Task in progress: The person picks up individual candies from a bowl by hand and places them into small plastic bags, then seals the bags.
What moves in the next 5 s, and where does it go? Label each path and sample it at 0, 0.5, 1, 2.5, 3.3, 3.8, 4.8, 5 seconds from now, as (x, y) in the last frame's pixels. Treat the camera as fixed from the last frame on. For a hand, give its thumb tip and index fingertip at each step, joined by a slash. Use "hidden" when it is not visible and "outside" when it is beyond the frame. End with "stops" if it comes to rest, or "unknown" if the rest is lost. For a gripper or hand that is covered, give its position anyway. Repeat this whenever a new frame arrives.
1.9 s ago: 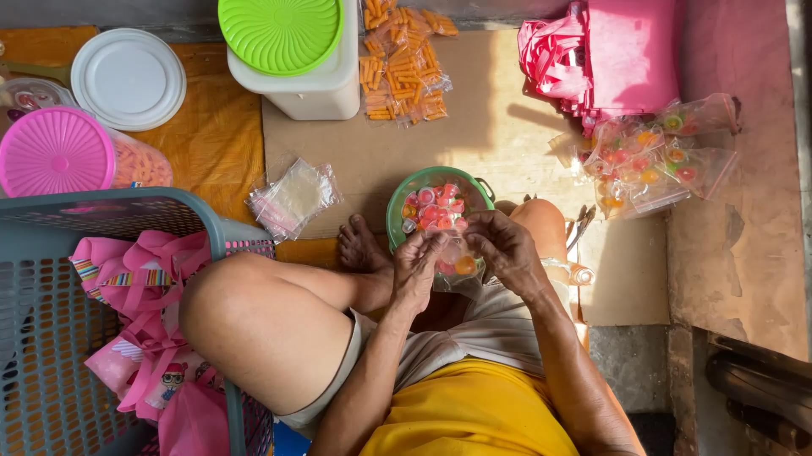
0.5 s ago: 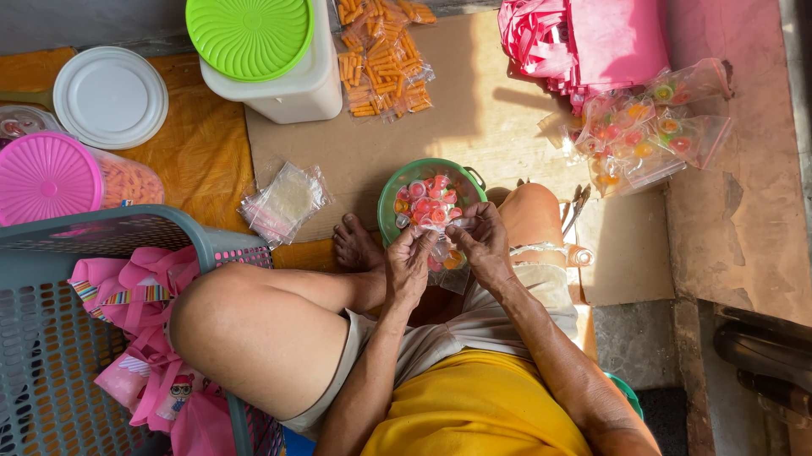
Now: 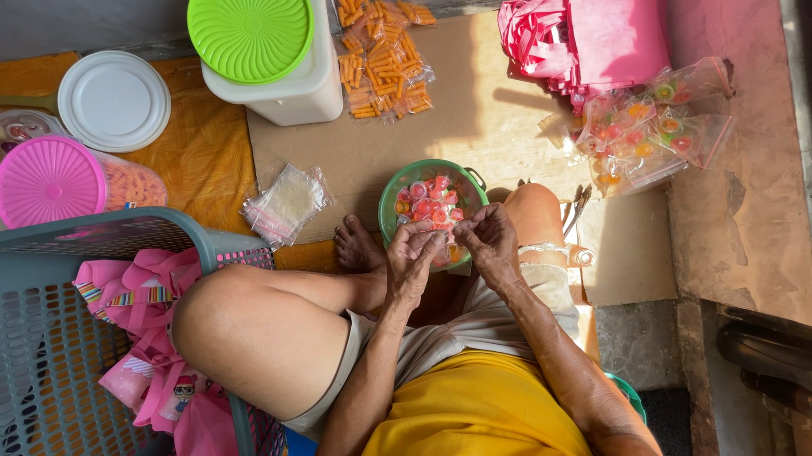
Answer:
small clear plastic bag: hidden hidden hidden hidden hidden hidden (408, 207) (417, 223)
left hand: (441, 233)/(431, 224) (447, 244)/(431, 228) (432, 238)/(412, 229) (216, 186)/(226, 190) (320, 205)/(300, 196) (262, 201)/(266, 201) (403, 210)/(381, 204) (451, 260)/(428, 252)
right hand: (456, 228)/(474, 217) (453, 237)/(470, 227) (468, 229)/(487, 223) (519, 221)/(534, 195) (502, 220)/(515, 201) (504, 221)/(516, 202) (431, 196)/(451, 177) (424, 238)/(448, 222)

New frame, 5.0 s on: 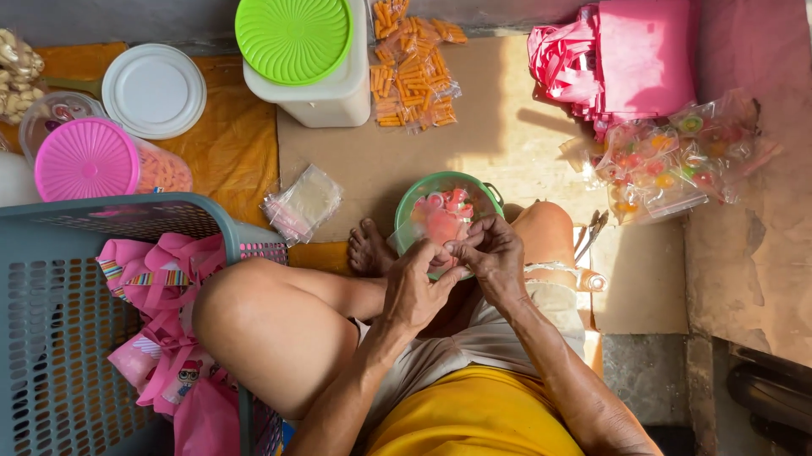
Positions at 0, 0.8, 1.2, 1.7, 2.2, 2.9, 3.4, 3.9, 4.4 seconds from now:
small clear plastic bag: (438, 231) (438, 233) (428, 238) (390, 219) (387, 223) (395, 223) (389, 217) (376, 208) (374, 207)
left hand: (468, 270)/(446, 260) (441, 250)/(438, 259) (429, 222)/(433, 222) (396, 212)/(398, 204) (403, 212)/(398, 214) (406, 214)/(398, 215) (412, 209)/(404, 208) (399, 210)/(385, 209) (388, 198)/(385, 198)
right hand: (444, 246)/(468, 233) (468, 239)/(469, 231) (441, 235)/(435, 226) (460, 252)/(462, 252) (462, 247)/(461, 236) (433, 232)/(439, 217) (422, 224)/(422, 215) (429, 237)/(429, 233) (436, 245)/(438, 237)

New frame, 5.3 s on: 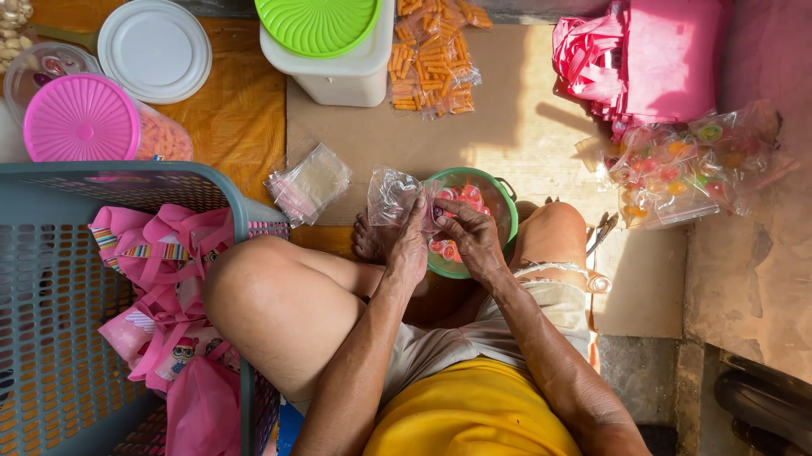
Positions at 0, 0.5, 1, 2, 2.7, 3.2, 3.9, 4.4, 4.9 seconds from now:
small clear plastic bag: (403, 200) (408, 200) (403, 204) (414, 204) (421, 210) (421, 208) (474, 241) (473, 234) (474, 232)
dark purple jelly candy: (439, 213) hidden hidden (436, 222) (438, 226) (420, 207) (488, 256) (479, 248) (477, 248)
left hand: (427, 195)/(423, 190) (439, 199)/(424, 182) (424, 195)/(422, 185) (437, 197)/(438, 193) (433, 200)/(428, 196) (437, 202)/(427, 194) (477, 220)/(477, 218) (469, 214)/(469, 221) (468, 211)/(469, 220)
right hand: (438, 219)/(437, 200) (446, 220)/(443, 214) (462, 214)/(461, 206) (451, 214)/(448, 201) (458, 217)/(446, 217) (454, 220)/(442, 221) (481, 220)/(494, 204) (503, 218)/(515, 209) (496, 221)/(514, 210)

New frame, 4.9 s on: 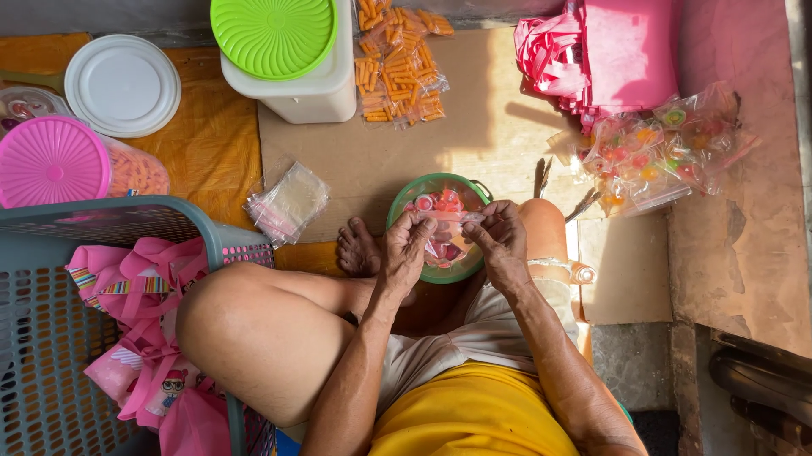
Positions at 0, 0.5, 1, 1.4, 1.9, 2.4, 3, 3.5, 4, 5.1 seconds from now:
small clear plastic bag: (447, 237) (447, 236) (446, 236) (441, 235) (440, 236) (442, 239) (453, 238) (453, 244) (476, 250) hidden
left hand: (437, 217)/(440, 225) (432, 213)/(434, 227) (452, 228)/(436, 220) (445, 228)/(427, 218) (450, 232)/(431, 221) (453, 235)/(434, 208) (438, 231)/(427, 218) (440, 233)/(437, 222) (458, 236)/(456, 234) (312, 201)/(304, 193)
right hand: (467, 224)/(484, 211) (464, 221)/(485, 208) (456, 230)/(475, 216) (463, 226)/(480, 217) (457, 229)/(474, 216) (459, 232)/(472, 222) (481, 231)/(498, 217) (468, 248)/(477, 237) (519, 245)/(507, 223) (531, 224)/(539, 222)

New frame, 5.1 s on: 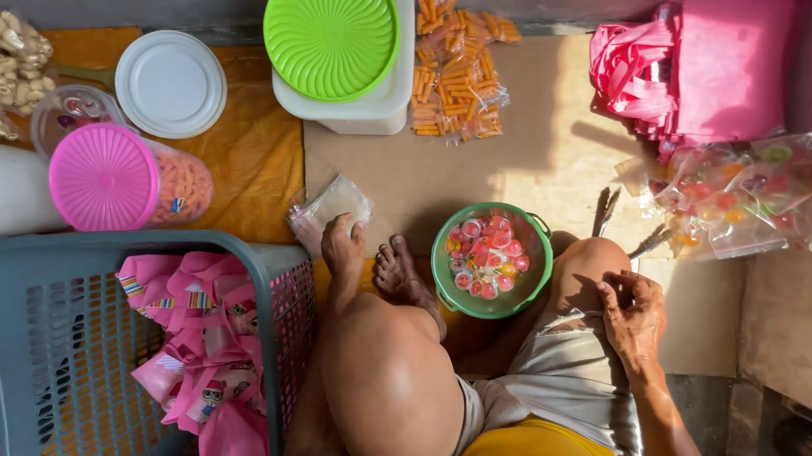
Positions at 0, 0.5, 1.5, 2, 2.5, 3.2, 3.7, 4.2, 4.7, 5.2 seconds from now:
small clear plastic bag: hidden hidden hidden hidden (387, 279) (495, 277) (544, 276) (509, 257) (475, 291) (485, 290)
left hand: (356, 224)/(349, 215) (345, 193)/(331, 201) (323, 201)/(320, 201) (335, 223)/(332, 207) (370, 260)/(388, 176) (352, 228)/(346, 218) (324, 218)/(329, 203) (404, 231)/(367, 203) (508, 317)/(488, 290) (513, 312)/(471, 293)
right hand: (601, 282)/(609, 277) (592, 271)/(608, 272) (590, 271)/(607, 275) (588, 269)/(605, 275) (526, 232)/(487, 224) (529, 293)/(525, 296) (573, 297)/(568, 303) (549, 256)/(542, 261) (535, 305)/(529, 303) (521, 306)/(526, 305)

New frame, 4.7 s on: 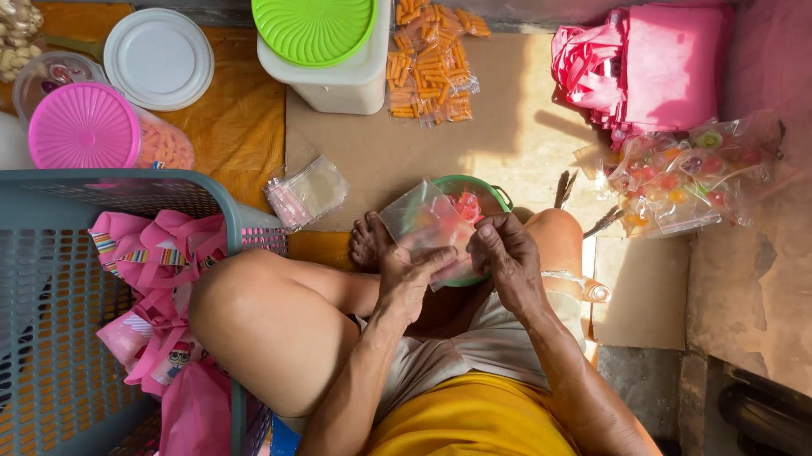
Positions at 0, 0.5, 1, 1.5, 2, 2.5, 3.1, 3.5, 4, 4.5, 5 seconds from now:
small clear plastic bag: (429, 225) (441, 231) (461, 239) (454, 227) (385, 236) (385, 236) (382, 236) (390, 229) (383, 227) (385, 226) (382, 233)
left hand: (458, 249)/(443, 231) (464, 247)/(428, 236) (464, 279)/(460, 255) (455, 258)/(440, 264) (387, 217)/(393, 210) (400, 216)/(402, 212) (394, 215)/(392, 213) (405, 215)/(403, 213) (395, 209)/(391, 205) (399, 208)/(396, 205) (400, 212)/(397, 209)
right hand: (480, 230)/(475, 232) (473, 247)/(478, 246) (464, 255)/(474, 259) (484, 236)/(480, 214) (441, 241)/(441, 230) (443, 264)/(445, 265) (433, 275)/(428, 269) (424, 241)/(430, 237) (435, 222)/(435, 222) (434, 258)/(442, 249) (431, 278)/(432, 267)

